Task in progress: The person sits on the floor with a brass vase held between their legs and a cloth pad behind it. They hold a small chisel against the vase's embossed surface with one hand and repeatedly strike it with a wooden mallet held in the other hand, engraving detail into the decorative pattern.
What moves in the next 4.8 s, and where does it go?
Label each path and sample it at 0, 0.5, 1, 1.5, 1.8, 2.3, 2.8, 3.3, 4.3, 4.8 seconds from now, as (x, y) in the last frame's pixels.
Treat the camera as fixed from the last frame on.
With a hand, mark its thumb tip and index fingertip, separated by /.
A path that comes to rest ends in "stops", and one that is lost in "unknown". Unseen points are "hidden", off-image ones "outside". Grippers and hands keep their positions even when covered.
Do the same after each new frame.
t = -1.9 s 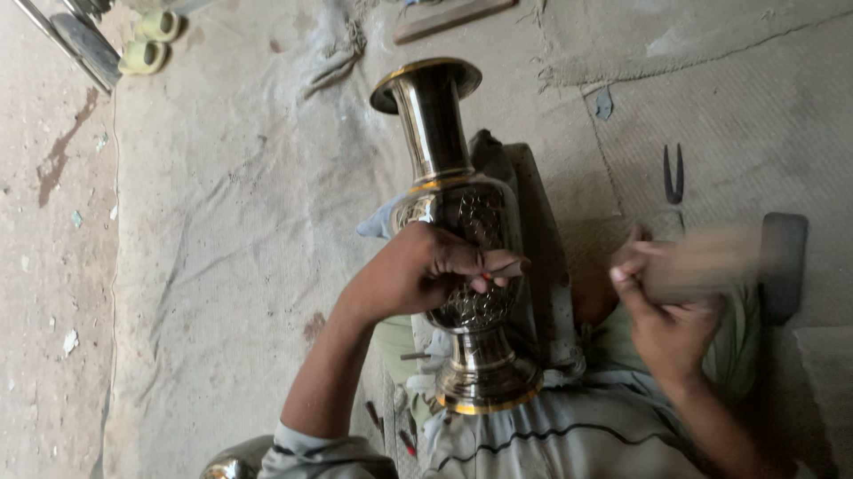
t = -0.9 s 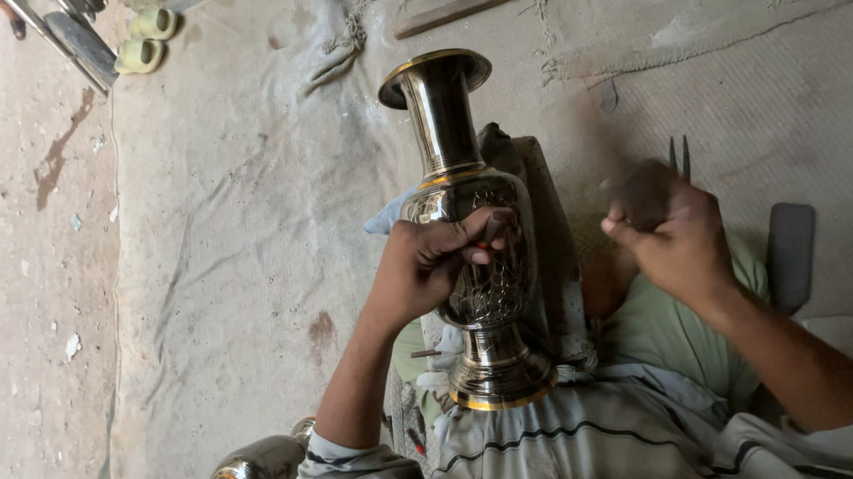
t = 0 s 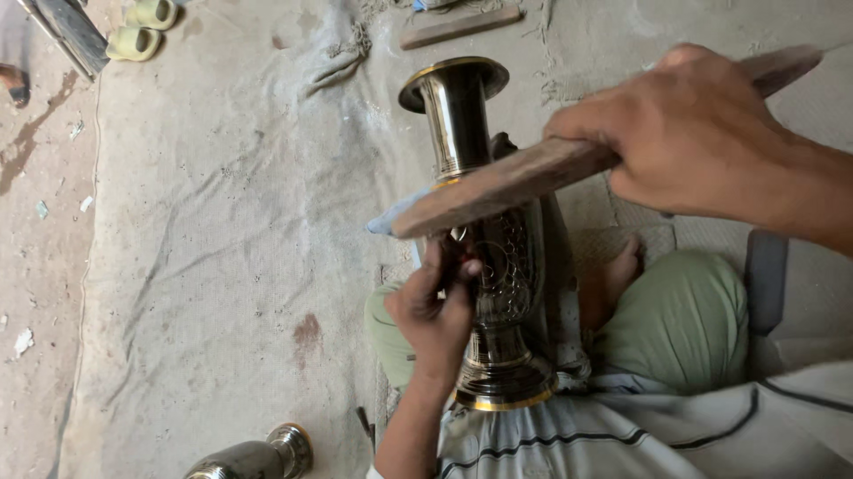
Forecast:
wooden mallet stick: (600, 144) (623, 139) (608, 108) (607, 132) (749, 115) (708, 182) (598, 230) (631, 220) (529, 119) (628, 132)
small chisel with red band: (450, 250) (450, 224) (451, 234) (471, 223) (514, 226) (523, 235) (513, 221) (523, 231) (451, 238) (458, 244)
left hand: (464, 259)/(443, 222) (470, 236)/(437, 199) (470, 237)/(451, 212) (477, 234)/(473, 210) (505, 237)/(525, 213) (496, 255)/(534, 217) (501, 238)/(525, 200) (492, 248)/(534, 221) (469, 248)/(449, 230) (468, 246)/(452, 224)
right hand: (601, 156)/(558, 134) (646, 143)/(599, 115) (603, 109)/(547, 101) (629, 152)/(604, 122) (661, 172)/(677, 141) (625, 238)/(638, 230) (615, 254)/(623, 216) (618, 235)/(631, 224) (590, 134)/(532, 117) (672, 140)/(622, 98)

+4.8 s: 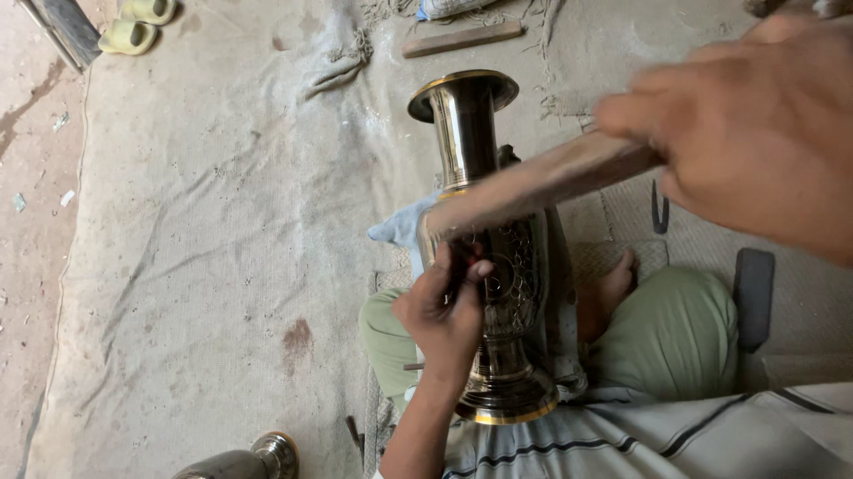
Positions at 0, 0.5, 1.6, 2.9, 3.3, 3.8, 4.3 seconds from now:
wooden mallet stick: (633, 149) (607, 229) (539, 136) (628, 156) (620, 196) (630, 247) (736, 328)
small chisel with red band: (461, 254) (517, 244) (451, 258) (467, 256) (495, 249) (529, 256) (548, 287)
left hand: (470, 256)/(456, 234) (495, 264)/(532, 219) (472, 264)/(441, 232) (470, 263)/(469, 234) (483, 263)/(503, 229) (514, 267)/(545, 238) (518, 294)/(559, 285)
right hand: (676, 159)/(629, 116) (628, 261)/(628, 217) (607, 148)/(548, 136) (645, 161)/(600, 144) (641, 209)/(622, 184) (639, 274)/(638, 241) (622, 309)/(638, 298)

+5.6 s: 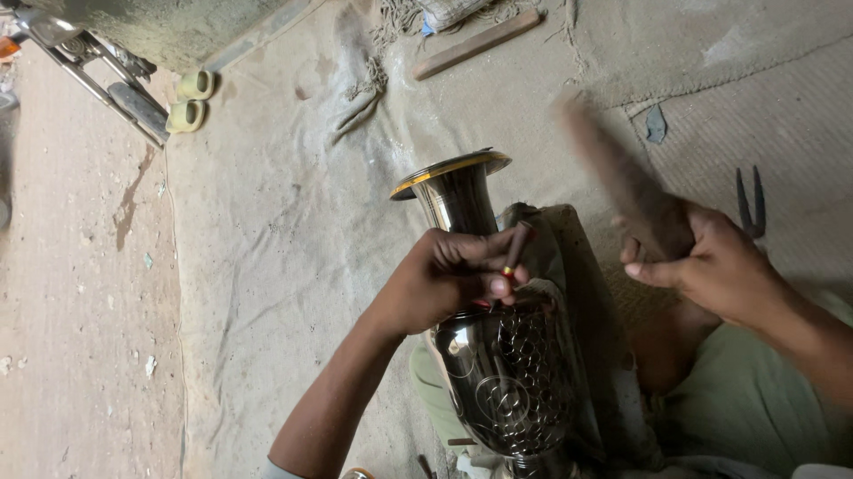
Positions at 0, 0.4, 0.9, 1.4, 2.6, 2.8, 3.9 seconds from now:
wooden mallet stick: (637, 193) (586, 162) (622, 180) (694, 292) (631, 212) (637, 175) (685, 248)
small chisel with red band: (514, 253) (472, 260) (509, 257) (550, 295) (511, 263) (505, 263) (512, 278)
left hand: (504, 288)/(523, 250) (486, 290)/(484, 261) (508, 292)/(516, 244) (526, 317)/(561, 291) (510, 299)/(517, 257) (506, 299)/(516, 260) (508, 307)/(519, 265)
right hand: (627, 270)/(630, 245) (619, 229)/(601, 210) (625, 242)/(604, 197) (663, 301)/(671, 271) (680, 241)/(643, 204) (636, 249)/(627, 199) (675, 283)/(681, 257)

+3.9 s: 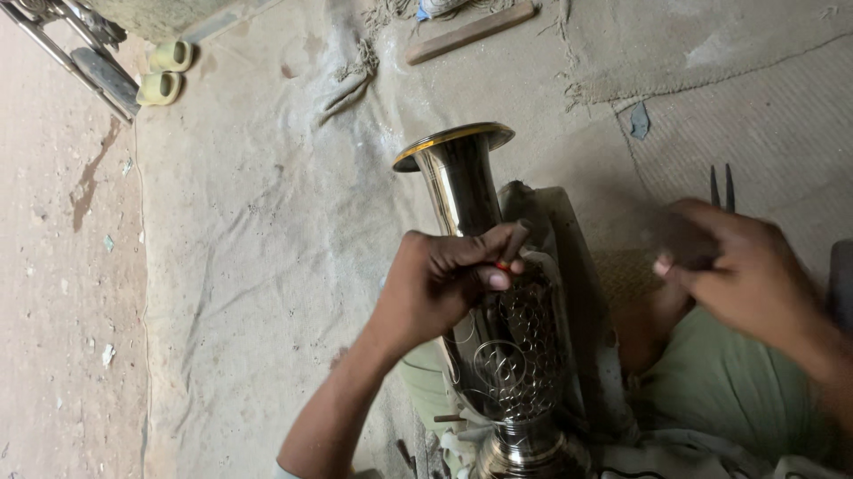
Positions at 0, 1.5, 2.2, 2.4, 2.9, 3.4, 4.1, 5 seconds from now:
wooden mallet stick: (666, 233) (723, 196) (671, 217) (650, 191) (583, 128) (682, 195) (665, 303) (614, 185)
small chisel with red band: (510, 250) (536, 264) (506, 263) (494, 259) (460, 274) (500, 252) (551, 301) (451, 303)
left hand: (505, 278)/(518, 237) (514, 287)/(545, 250) (501, 281)/(515, 247) (493, 279)/(500, 244) (472, 286)/(453, 255) (492, 278)/(498, 228) (504, 309)/(566, 291) (475, 305)/(432, 274)
right hand: (656, 266)/(662, 242) (662, 276)/(653, 237) (681, 250)/(684, 221) (683, 213)/(651, 173) (636, 191)/(589, 145) (704, 205)/(650, 166) (669, 316)/(675, 288) (678, 199)/(622, 167)

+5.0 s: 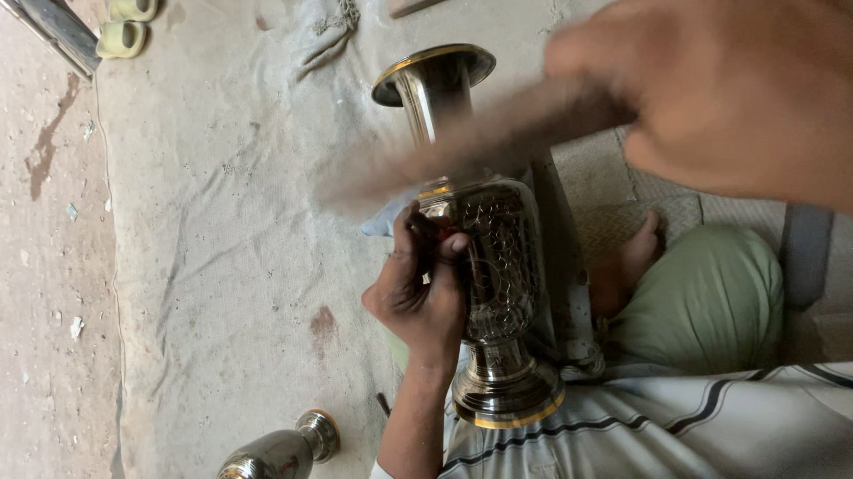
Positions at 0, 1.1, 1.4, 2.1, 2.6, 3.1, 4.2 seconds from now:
wooden mallet stick: (586, 104) (734, 173) (616, 115) (649, 125) (632, 151) (715, 152) (622, 144)
small chisel with red band: (429, 228) (512, 227) (461, 220) (461, 217) (482, 223) (494, 229) (464, 236)
left hand: (452, 232)/(411, 196) (482, 234)/(531, 212) (449, 235)/(459, 195) (457, 240)/(452, 188) (463, 243)/(484, 197) (480, 234)/(508, 213) (460, 242)/(466, 206)
right hand: (645, 115)/(595, 84) (634, 227)/(651, 199) (649, 126)/(621, 88) (664, 151)/(622, 115) (633, 172)/(616, 127) (634, 221)/(637, 207) (638, 157)/(588, 111)

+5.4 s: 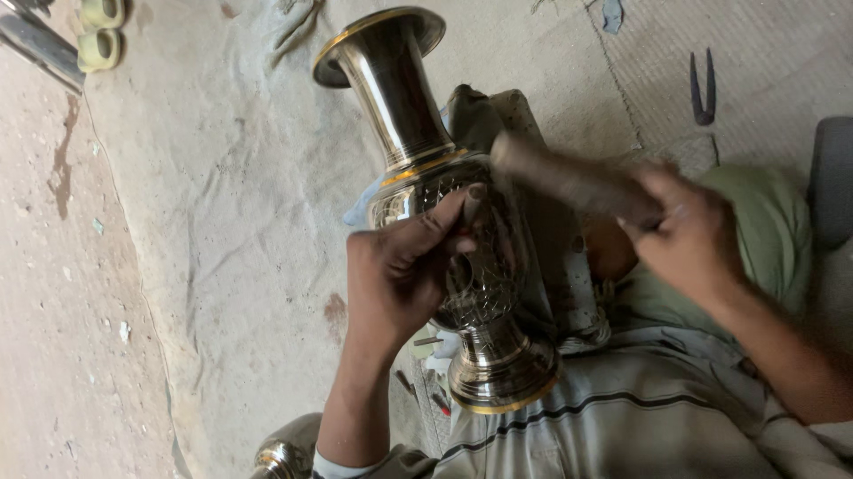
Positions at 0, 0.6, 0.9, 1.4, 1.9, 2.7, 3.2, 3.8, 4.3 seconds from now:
wooden mallet stick: (600, 190) (587, 111) (618, 105) (609, 159) (572, 214) (543, 144) (602, 178) (603, 287) (693, 190)
small chisel with red band: (471, 209) (420, 249) (436, 225) (461, 220) (469, 229) (412, 264) (452, 249) (521, 280) (489, 254)
left hand: (460, 234)/(468, 188) (431, 253)/(399, 222) (434, 247)/(425, 201) (440, 256)/(456, 203) (450, 249)/(474, 204) (422, 264)/(417, 246) (450, 257)/(456, 212) (480, 287)/(530, 282) (456, 279)/(497, 236)
right hand: (621, 212)/(628, 178) (590, 124)/(521, 66) (645, 119)/(593, 76) (638, 169)/(603, 129) (602, 238)/(608, 203) (608, 156)/(572, 139) (635, 186)/(596, 141) (610, 281)/(622, 270) (635, 246)/(643, 234)

